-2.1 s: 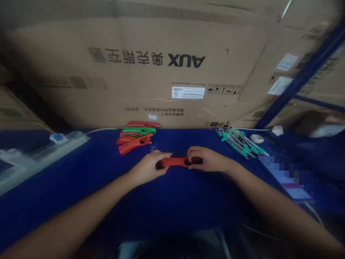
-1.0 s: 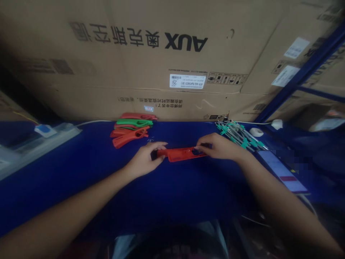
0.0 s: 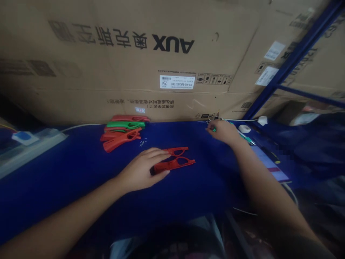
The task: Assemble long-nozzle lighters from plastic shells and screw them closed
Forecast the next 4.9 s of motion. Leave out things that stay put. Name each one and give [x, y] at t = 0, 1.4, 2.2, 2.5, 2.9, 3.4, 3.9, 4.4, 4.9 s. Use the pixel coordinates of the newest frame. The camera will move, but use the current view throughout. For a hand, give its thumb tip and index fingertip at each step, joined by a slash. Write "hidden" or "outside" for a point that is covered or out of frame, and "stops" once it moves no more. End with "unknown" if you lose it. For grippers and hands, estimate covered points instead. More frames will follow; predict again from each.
red lighter shell half: [174, 164] [170, 161] [166, 162] stops
metal nozzle with green fitting and wires: hidden [222, 122] [186, 139] [188, 142] [186, 149] [187, 149] [186, 156] stops
left hand: [167, 171]/[173, 156] [161, 168]/[164, 162] [161, 167]/[167, 164] [157, 159]/[158, 152] [156, 154]/[159, 147] [156, 157]/[160, 154] [159, 158]/[163, 154] [160, 160]/[164, 156] [160, 161]/[165, 157]
right hand: [208, 130]/[209, 131] [222, 124]/[221, 122] [185, 141]/[186, 141] [186, 141]/[186, 142] [186, 150]/[186, 152] [184, 153]/[184, 149] [183, 159]/[182, 158] [184, 157]/[183, 157] [186, 158]/[182, 159]

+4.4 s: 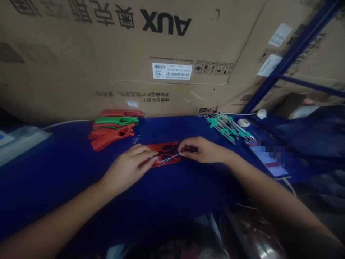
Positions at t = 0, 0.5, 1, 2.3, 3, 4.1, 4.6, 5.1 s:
metal nozzle with green fitting and wires: [183, 153] [182, 154] [182, 155] [181, 158] [181, 160] [176, 159] stops
left hand: [155, 159]/[159, 154] [155, 159]/[161, 155] [153, 159]/[159, 156] [156, 162]/[161, 161] [155, 161]/[160, 162] [154, 159]/[158, 157] [153, 157]/[158, 154] [154, 159]/[160, 154]
right hand: [181, 155]/[179, 155] [183, 156]/[179, 156] [183, 157]/[179, 156] [182, 159]/[179, 161] [184, 158]/[190, 165] [172, 163]/[171, 164] [172, 162]/[172, 161] [172, 161]/[169, 160]

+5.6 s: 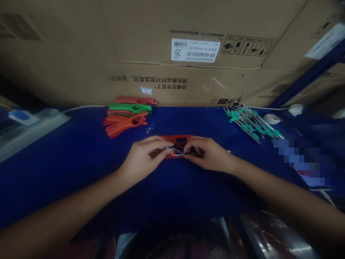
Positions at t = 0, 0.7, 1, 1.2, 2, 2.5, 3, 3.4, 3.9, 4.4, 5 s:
left hand: [170, 150]/[173, 145] [173, 157]/[175, 149] [173, 155]/[174, 148] [173, 156]/[175, 148] [172, 156]/[174, 148] [172, 153]/[175, 149] [170, 151]/[174, 149] stops
right hand: [187, 157]/[185, 155] [191, 156]/[194, 153] [191, 157]/[194, 157] [190, 156]/[194, 157] [200, 149]/[191, 145] [196, 157]/[192, 152] [197, 155]/[194, 154] [196, 156]/[194, 155] [195, 151]/[193, 151] [197, 153]/[193, 155] [197, 156]/[193, 157]

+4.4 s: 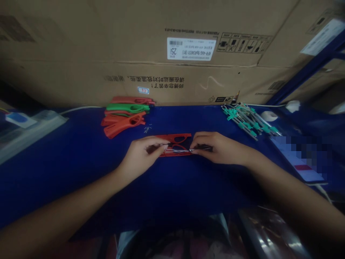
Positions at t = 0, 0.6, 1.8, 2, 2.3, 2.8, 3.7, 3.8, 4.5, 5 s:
left hand: [167, 147]/[169, 144] [169, 149]/[170, 146] [171, 152]/[172, 147] [171, 151]/[172, 146] [172, 151]/[172, 146] [168, 148]/[172, 145] [171, 159]/[176, 149] [171, 159]/[176, 149] [171, 155]/[172, 149] [172, 150]/[171, 145]
right hand: [195, 152]/[191, 153] [195, 154]/[191, 156] [186, 156]/[182, 158] [186, 154]/[182, 157] [185, 158]/[182, 158] [187, 156]/[184, 156] [196, 159]/[196, 154] [197, 160]/[198, 157] [193, 150]/[192, 149] [193, 150]/[189, 150]

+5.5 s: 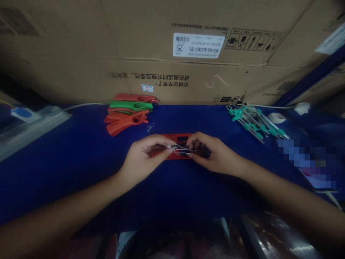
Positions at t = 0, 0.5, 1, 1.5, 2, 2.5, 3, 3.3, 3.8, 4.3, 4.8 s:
metal nozzle with green fitting and wires: [197, 152] [198, 158] [196, 160] [194, 161] [194, 157] [194, 156] [195, 157] stops
left hand: [173, 151]/[174, 146] [174, 152]/[176, 147] [175, 152]/[177, 148] [175, 151]/[176, 147] [174, 146]/[175, 143] [176, 147]/[176, 144] [181, 156]/[181, 151] [182, 159]/[185, 151] [180, 159]/[186, 150] [175, 151]/[174, 153] [182, 167]/[183, 165]
right hand: [192, 155]/[189, 148] [188, 153]/[190, 153] [186, 160]/[186, 160] [182, 162]/[179, 160] [187, 158]/[186, 159] [188, 152]/[187, 155] [183, 161]/[184, 159] [181, 161]/[187, 167] [183, 163]/[185, 163] stops

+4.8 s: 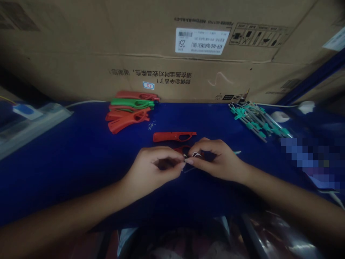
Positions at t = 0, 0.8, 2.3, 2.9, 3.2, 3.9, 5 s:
left hand: [184, 166]/[185, 163] [184, 162]/[186, 160] [184, 159]/[183, 153] [184, 156]/[179, 151] [184, 155]/[179, 151] [182, 156]/[178, 150] [184, 159]/[181, 153]
right hand: [187, 161]/[190, 162] [188, 166]/[190, 166] [190, 159]/[185, 159] [195, 159]/[187, 157] [197, 156]/[188, 154] [196, 148]/[193, 145] [194, 159]/[189, 158]

